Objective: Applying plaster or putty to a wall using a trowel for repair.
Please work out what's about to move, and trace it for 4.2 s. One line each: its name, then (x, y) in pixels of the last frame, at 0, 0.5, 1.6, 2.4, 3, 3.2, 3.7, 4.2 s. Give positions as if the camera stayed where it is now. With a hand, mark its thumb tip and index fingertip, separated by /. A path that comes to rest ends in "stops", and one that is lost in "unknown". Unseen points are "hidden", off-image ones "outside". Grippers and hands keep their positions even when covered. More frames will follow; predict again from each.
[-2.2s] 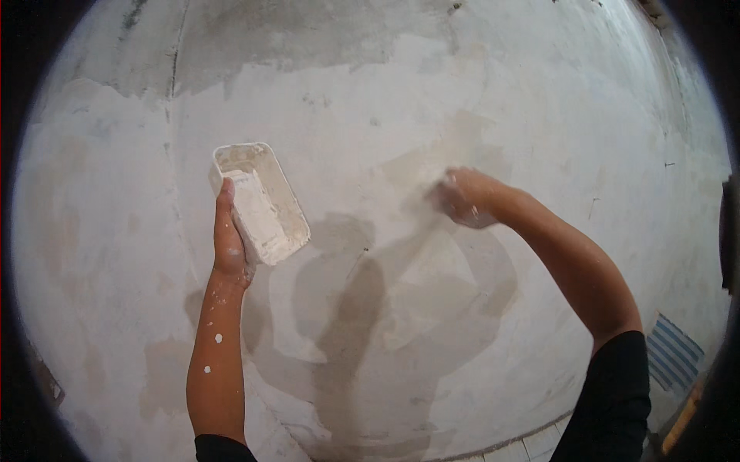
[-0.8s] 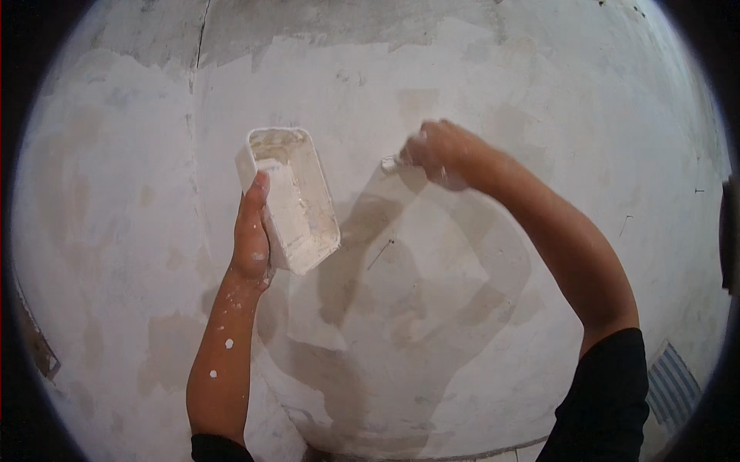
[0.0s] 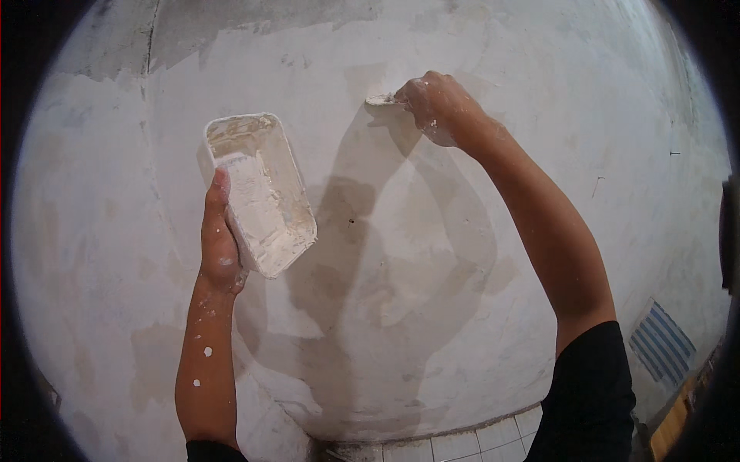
plaster-covered red putty scraper: (387, 100) (402, 231) (415, 136) (407, 197) (402, 63) (375, 147) (469, 45) (381, 80)
left hand: (219, 170)/(257, 163) (216, 165)/(256, 164) (221, 167)/(262, 160) (218, 165)/(264, 154) (234, 170)/(259, 147) (221, 173)/(255, 146) (237, 171)/(250, 144) (230, 166)/(262, 144)
right hand: (423, 104)/(406, 102) (417, 235)/(417, 233) (440, 157)/(429, 145) (435, 195)/(423, 192) (400, 82)/(390, 66) (393, 159)/(372, 142) (478, 47)/(472, 46) (414, 89)/(399, 83)

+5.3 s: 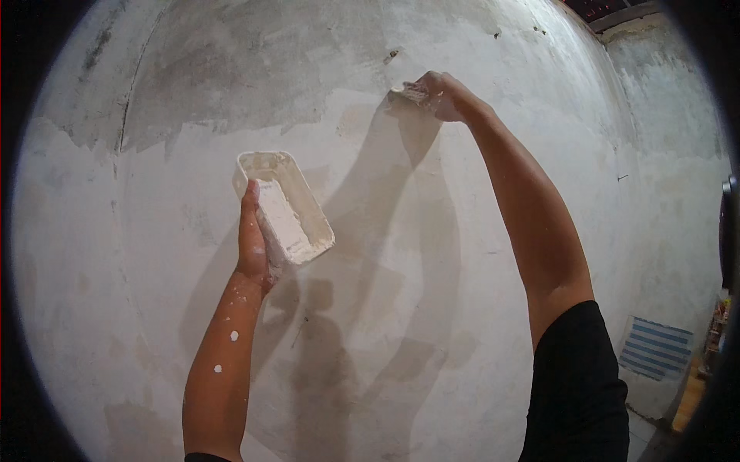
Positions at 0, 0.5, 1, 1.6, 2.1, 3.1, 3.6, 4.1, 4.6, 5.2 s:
white rectangular plastic putty tub: (286, 207) (283, 208) (285, 210) (272, 207) (260, 211) (261, 218) (244, 220) (247, 220) (246, 222) (243, 233)
plaster-covered red putty scraper: (412, 94) (421, 121) (337, 103) (373, 158) (323, 172) (316, 154) (310, 178) (316, 164) (335, 115) (294, 162)
left hand: (250, 181)/(286, 181) (252, 182)/(284, 179) (253, 187)/(281, 187) (259, 180)/(263, 183) (254, 181)/(235, 189) (250, 189)/(242, 201) (239, 189)/(223, 199) (242, 191)/(224, 199) (235, 196)/(226, 202) (218, 212)/(229, 220)
right hand: (422, 106)/(414, 96) (444, 128)/(425, 121) (353, 117)/(346, 105) (386, 160)/(379, 157) (314, 187)/(313, 170) (333, 155)/(324, 151) (320, 174)/(317, 173) (310, 177)/(310, 158) (335, 110)/(335, 120) (301, 163)/(301, 163)

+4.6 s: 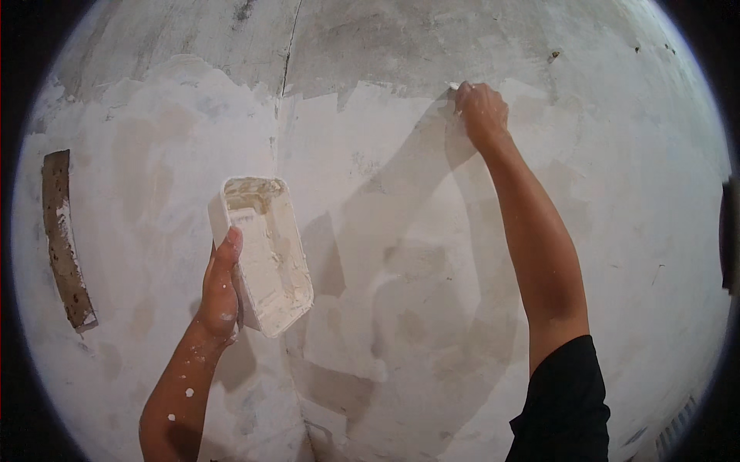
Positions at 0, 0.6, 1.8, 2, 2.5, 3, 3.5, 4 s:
white rectangular plastic putty tub: (265, 254) (270, 263) (264, 291) (262, 297) (260, 306) (260, 313) (257, 318) (305, 332)
plaster-covered red putty scraper: (458, 94) (394, 160) (350, 251) (345, 260) (327, 316) (321, 334) (338, 300) (336, 283)
left hand: (232, 228)/(256, 221) (229, 238)/(268, 239) (225, 280)/(247, 279) (229, 284)/(237, 285) (239, 292)/(232, 296) (230, 296)/(238, 302) (234, 315)/(232, 318) (282, 317)/(273, 316)
right hand: (455, 87)/(460, 101) (404, 163)/(406, 162) (363, 253)/(362, 252) (352, 268)/(354, 266) (324, 341)/(325, 316) (334, 349)/(327, 338) (348, 299)/(345, 294) (337, 308)/(336, 288)

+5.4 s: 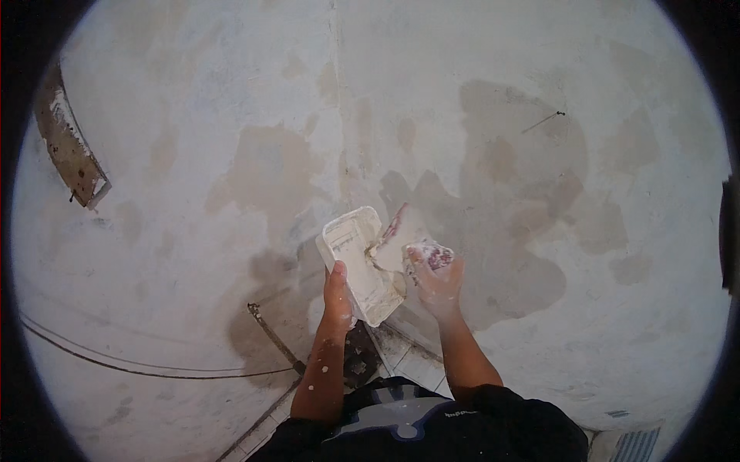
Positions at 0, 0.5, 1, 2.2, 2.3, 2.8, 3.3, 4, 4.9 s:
white rectangular plastic putty tub: (362, 266) (368, 261) (350, 253) (252, 84) (249, 83) (237, 99) (236, 107) (231, 110) (236, 100)
plaster-covered red putty scraper: (405, 243) (406, 242) (416, 231) (483, 24) (506, 13) (501, 60) (502, 42) (500, 142) (448, 136)
left hand: (338, 261)/(346, 248) (344, 258)/(348, 243) (325, 246)/(327, 226) (225, 71)/(264, 23) (222, 72)/(259, 22) (215, 82)/(243, 34) (208, 95)/(247, 37) (203, 100)/(244, 39) (208, 86)/(249, 34)
right hand: (415, 252)/(413, 258) (409, 255)/(411, 261) (426, 239)/(425, 225) (458, 67)/(472, 42) (480, 39)/(485, 8) (481, 80)/(493, 54) (477, 67)/(498, 47) (472, 151)/(499, 121) (447, 146)/(455, 137)

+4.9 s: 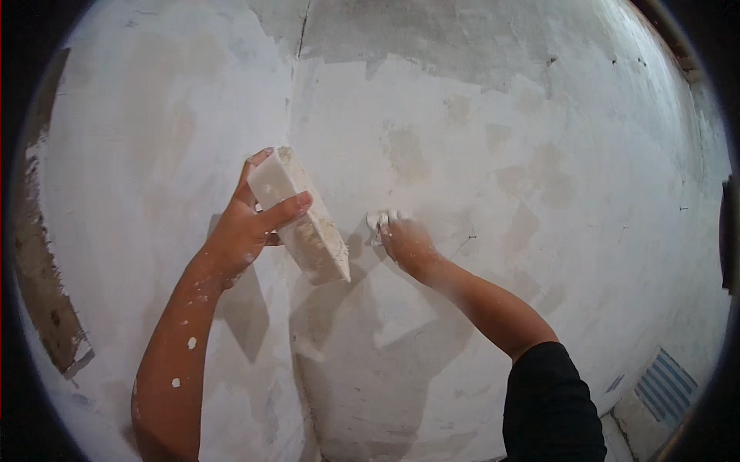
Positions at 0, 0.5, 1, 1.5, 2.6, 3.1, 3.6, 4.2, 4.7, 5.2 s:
white rectangular plastic putty tub: (301, 215) (309, 217) (302, 218) (297, 216) (296, 221) (303, 217) (302, 224) (320, 233) (308, 234) (306, 235)
plaster-covered red putty scraper: (387, 225) (407, 130) (394, 223) (379, 118) (395, 170) (394, 192) (383, 140) (442, 196) (425, 286) (435, 206)
left hand: (311, 193)/(276, 158) (317, 200)/(280, 160) (309, 195)/(278, 156) (311, 194)/(277, 156) (303, 201)/(274, 164) (306, 199)/(279, 159) (304, 208)/(272, 167) (328, 230)/(304, 175) (314, 226)/(288, 174) (312, 226)/(285, 178)
right hand: (391, 231)/(390, 225) (393, 139)/(396, 131) (389, 230)/(390, 220) (399, 133)/(394, 127) (404, 185)/(406, 182) (399, 201)/(398, 196) (388, 155)/(389, 151) (428, 221)/(434, 199) (422, 292)/(419, 275) (437, 219)/(439, 217)

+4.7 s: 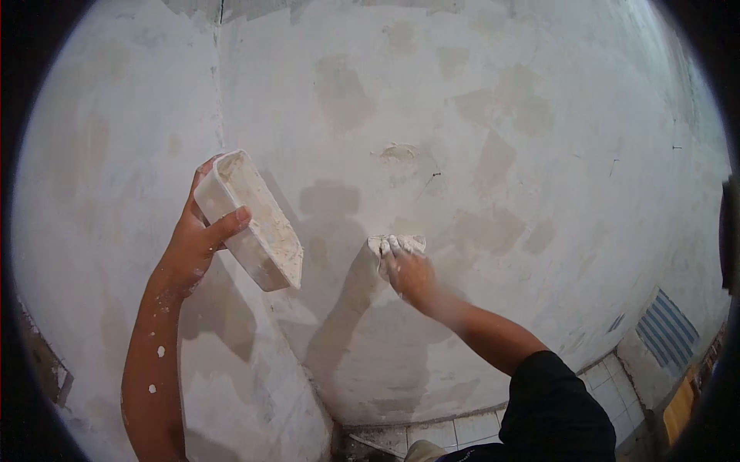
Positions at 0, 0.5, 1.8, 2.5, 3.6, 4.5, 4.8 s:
white rectangular plastic putty tub: (250, 221) (248, 221) (248, 223) (236, 212) (232, 211) (244, 226) (244, 226)
plaster-covered red putty scraper: (395, 251) (394, 166) (356, 247) (337, 69) (326, 173) (300, 244) (299, 239)
left hand: (248, 212)/(225, 161) (246, 213)/(223, 166) (245, 212)/(222, 164) (232, 186)/(207, 164) (200, 182)/(222, 163) (212, 192)/(243, 184) (208, 196)/(239, 185)
right hand: (393, 257)/(388, 240) (398, 179)/(400, 177) (366, 247)/(363, 244) (341, 79)/(341, 80) (335, 187)/(330, 179) (317, 264)/(297, 244) (325, 266)/(308, 247)

